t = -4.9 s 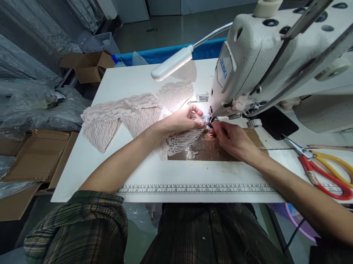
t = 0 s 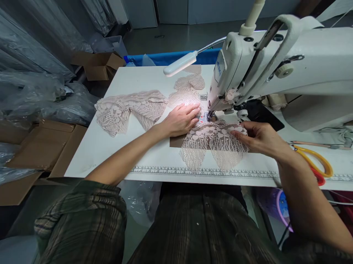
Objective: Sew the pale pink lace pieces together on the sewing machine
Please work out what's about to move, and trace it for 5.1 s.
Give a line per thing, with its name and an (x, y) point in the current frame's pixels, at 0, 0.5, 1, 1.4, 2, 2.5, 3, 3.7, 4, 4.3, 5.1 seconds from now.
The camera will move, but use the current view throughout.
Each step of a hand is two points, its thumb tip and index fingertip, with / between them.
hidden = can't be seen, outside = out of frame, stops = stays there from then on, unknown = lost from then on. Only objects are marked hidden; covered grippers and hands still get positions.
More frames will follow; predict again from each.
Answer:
pale pink lace piece: hidden (214, 142) (211, 138) (192, 144) (191, 139) (189, 139) (190, 139) (190, 139) (190, 139) (190, 140) (191, 144)
left hand: (198, 122)/(202, 113) (198, 144)/(202, 138) (201, 159)/(211, 138) (196, 124)/(189, 121) (188, 133)/(182, 116) (187, 134)/(183, 119) (188, 135)/(184, 120) (188, 135)/(183, 120) (188, 130)/(182, 120) (186, 130)/(181, 119) (201, 135)/(203, 129)

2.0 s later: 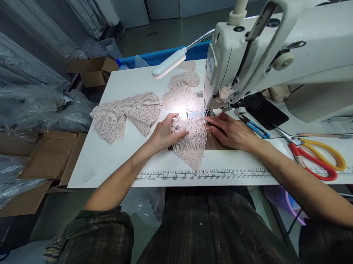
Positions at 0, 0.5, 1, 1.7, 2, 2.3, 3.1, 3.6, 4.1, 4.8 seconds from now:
left hand: (186, 134)/(179, 117) (185, 136)/(180, 120) (186, 137)/(181, 121) (186, 136)/(180, 121) (185, 131)/(180, 121) (184, 131)/(178, 120) (200, 135)/(202, 129) (204, 134)/(204, 125) (200, 133)/(206, 122) (202, 133)/(206, 122)
right hand: (210, 129)/(203, 121) (207, 131)/(199, 125) (211, 132)/(200, 125) (211, 140)/(202, 139) (211, 139)/(201, 139) (210, 140)/(201, 139) (211, 139)/(202, 139) (213, 137)/(204, 135) stops

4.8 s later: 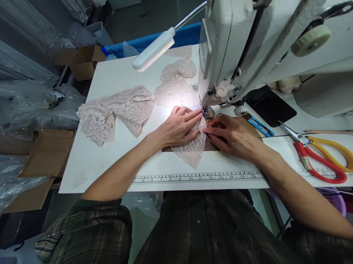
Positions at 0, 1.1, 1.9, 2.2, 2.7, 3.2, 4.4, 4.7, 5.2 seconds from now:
pale pink lace piece: (190, 142) (191, 135) (189, 127) (189, 123) (186, 124) (189, 122) (187, 125) (187, 121) (185, 120)
left hand: (198, 132)/(203, 119) (200, 133)/(202, 124) (185, 111)/(188, 100) (200, 145)/(199, 138) (198, 140)/(192, 143) (197, 139)/(200, 139) (200, 148)/(201, 147) (203, 146)/(200, 147) (202, 142)/(202, 142)
right hand: (210, 136)/(203, 134) (211, 132)/(203, 126) (212, 131)/(202, 124) (223, 130)/(211, 125) (202, 155)/(203, 143) (208, 150)/(198, 141) (216, 132)/(204, 130) (215, 134)/(202, 132) (215, 132)/(204, 128)

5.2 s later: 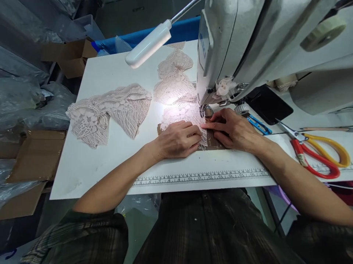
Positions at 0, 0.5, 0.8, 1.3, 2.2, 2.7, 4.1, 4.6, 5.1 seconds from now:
pale pink lace piece: (183, 120) (182, 115) (182, 116) (182, 115) (183, 113) (182, 110) (180, 105) (180, 103) (180, 101)
left hand: (200, 141)/(200, 142) (199, 136)/(202, 136) (198, 136)/(201, 136) (198, 137)/(200, 139) (200, 140)/(200, 140) (199, 137)/(200, 134) (199, 134)/(199, 123) (199, 134)/(200, 120) (200, 133)/(200, 119)
right hand: (214, 131)/(202, 127) (220, 122)/(209, 117) (217, 125)/(207, 118) (215, 130)/(201, 126) (213, 132)/(202, 128) (210, 129)/(201, 122) (210, 128)/(202, 120) (212, 130)/(206, 124) (216, 109)/(217, 122)

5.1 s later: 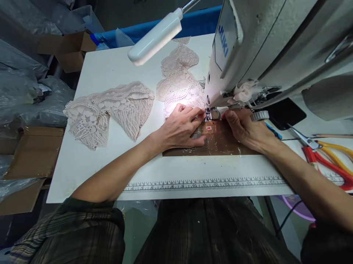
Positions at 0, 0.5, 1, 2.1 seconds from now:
pale pink lace piece: (184, 101) (184, 100) (179, 101) (176, 108)
left hand: (205, 136)/(205, 121) (201, 130)/(207, 117) (202, 125)/(198, 117) (184, 71)/(182, 82)
right hand: (225, 112)/(224, 124) (228, 114)/(231, 123) (225, 116)/(227, 120) (223, 120)/(223, 119)

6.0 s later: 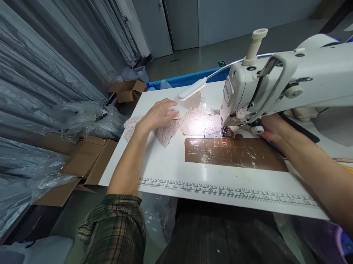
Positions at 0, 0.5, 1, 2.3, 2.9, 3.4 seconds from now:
pale pink lace piece: (154, 127) (149, 128) (147, 129) (94, 127) (200, 201) (232, 221)
left hand: (177, 114)/(179, 109) (168, 127)/(163, 127) (161, 127)/(159, 132) (73, 124)/(91, 111) (200, 197)/(205, 194) (231, 215)/(241, 210)

